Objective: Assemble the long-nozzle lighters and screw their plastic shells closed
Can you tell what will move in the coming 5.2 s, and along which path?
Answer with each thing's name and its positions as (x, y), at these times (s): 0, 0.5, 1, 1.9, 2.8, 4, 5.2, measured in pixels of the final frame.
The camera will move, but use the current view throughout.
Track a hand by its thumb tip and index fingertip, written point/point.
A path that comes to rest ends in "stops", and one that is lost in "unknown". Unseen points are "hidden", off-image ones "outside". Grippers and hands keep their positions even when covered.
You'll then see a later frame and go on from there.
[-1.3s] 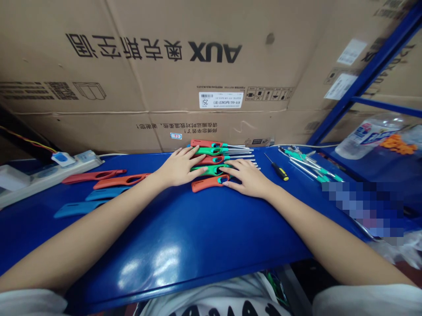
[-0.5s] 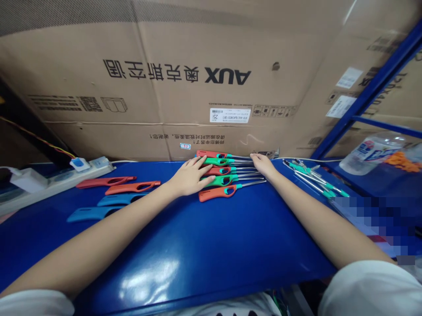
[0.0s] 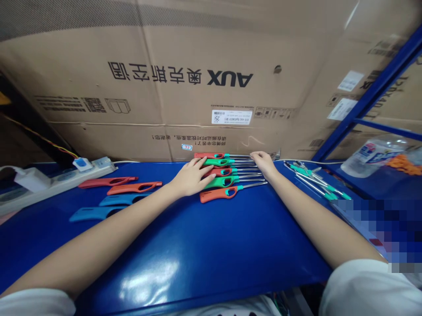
left hand: (215, 175)/(214, 167) (213, 172)/(215, 166) (216, 186)/(222, 177) (203, 199)/(209, 194) (212, 210)/(217, 188) (215, 208)/(216, 185) (218, 202)/(215, 181)
right hand: (249, 152)/(250, 151) (251, 156)/(252, 152) (240, 177)/(237, 167) (231, 197)/(227, 193) (234, 188)/(229, 181) (224, 184)/(222, 172) (218, 166)/(217, 162)

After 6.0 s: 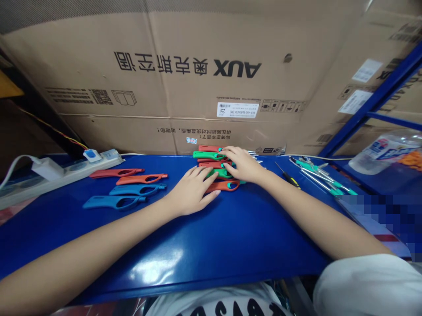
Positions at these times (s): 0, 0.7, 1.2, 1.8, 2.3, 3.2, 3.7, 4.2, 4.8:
red lighter shell half: (116, 174) (129, 173) (132, 167) (164, 151) (219, 214) (231, 194) (223, 240) (220, 229) (214, 215)
red lighter shell half: (116, 172) (129, 171) (133, 166) (167, 148) (219, 216) (216, 212) (216, 205) (221, 204) (215, 198)
left hand: (219, 193)/(219, 175) (134, 167)/(128, 166) (133, 166)/(128, 171) (159, 156)/(152, 159) (219, 225)/(226, 222) (203, 217)/(202, 202) (214, 219)/(210, 205) (210, 237)/(208, 226) (205, 221)/(200, 216)
right hand: (225, 165)/(218, 156) (243, 179)/(236, 174) (243, 181)/(235, 175) (240, 185)/(231, 171) (229, 221)/(229, 219) (247, 191)/(255, 198) (233, 216)/(246, 217) (304, 168)/(308, 165) (307, 172)/(311, 171)

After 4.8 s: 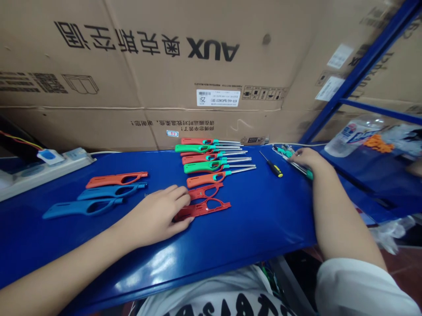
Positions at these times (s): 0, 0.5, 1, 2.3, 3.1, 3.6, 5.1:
metal nozzle tube with igniter wires: (300, 167) (298, 169) hidden (215, 193) (220, 197) (220, 200) (223, 204)
left hand: (189, 216)/(184, 212) (186, 216)/(182, 212) (182, 218)/(178, 215) (192, 203)/(195, 202) (189, 202)/(194, 200) (189, 205)/(192, 206) (192, 209)/(198, 207)
right hand: (288, 159)/(292, 158) (284, 151)/(287, 149) unknown

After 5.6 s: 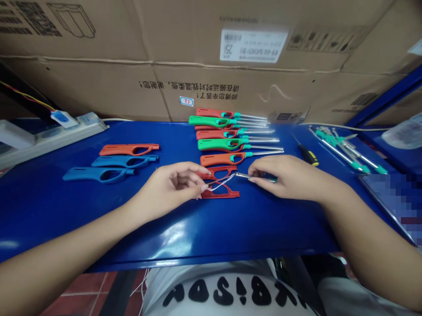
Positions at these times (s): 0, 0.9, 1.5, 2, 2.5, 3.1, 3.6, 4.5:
metal nozzle tube with igniter wires: (243, 176) (244, 177) (241, 176) (240, 180) (238, 185) (235, 188) (224, 195) (223, 195)
left hand: (207, 187)/(209, 176) (203, 177)/(204, 167) (211, 193)/(213, 177) (207, 188)/(212, 176) (210, 185)/(212, 181) (212, 191)/(219, 184) (219, 200)/(223, 197) (221, 200)/(220, 199)
right hand: (253, 180)/(252, 180) (255, 188)/(248, 184) (243, 182)/(230, 174) (241, 185)/(232, 184) (237, 190)/(236, 189) (238, 188)/(237, 191) (227, 196)/(226, 200) (230, 197)/(226, 197)

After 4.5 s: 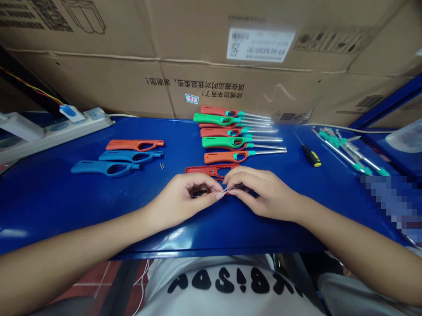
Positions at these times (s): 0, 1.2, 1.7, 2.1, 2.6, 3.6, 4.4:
metal nozzle tube with igniter wires: (226, 190) (236, 185) (233, 186) (237, 187) (240, 187) (239, 191) (242, 191)
left hand: (224, 195)/(223, 195) (215, 186)/(211, 174) (213, 177)/(208, 174) (207, 183)/(213, 180) (206, 185)/(214, 185) (206, 190)/(213, 191) (210, 188)/(218, 189)
right hand: (233, 193)/(229, 193) (236, 189)/(233, 188) (240, 188)/(239, 198) (244, 190)/(233, 197) (243, 193)/(234, 183) (241, 193)/(246, 193) (247, 194)/(251, 195)

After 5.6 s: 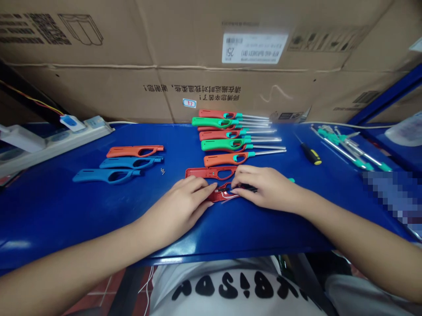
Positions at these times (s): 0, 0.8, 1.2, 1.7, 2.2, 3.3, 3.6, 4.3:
left hand: (211, 202)/(219, 189) (211, 199)/(219, 192) (199, 201)/(225, 194) (199, 201)/(223, 195) (197, 200)/(227, 195) (202, 202)/(229, 196) stops

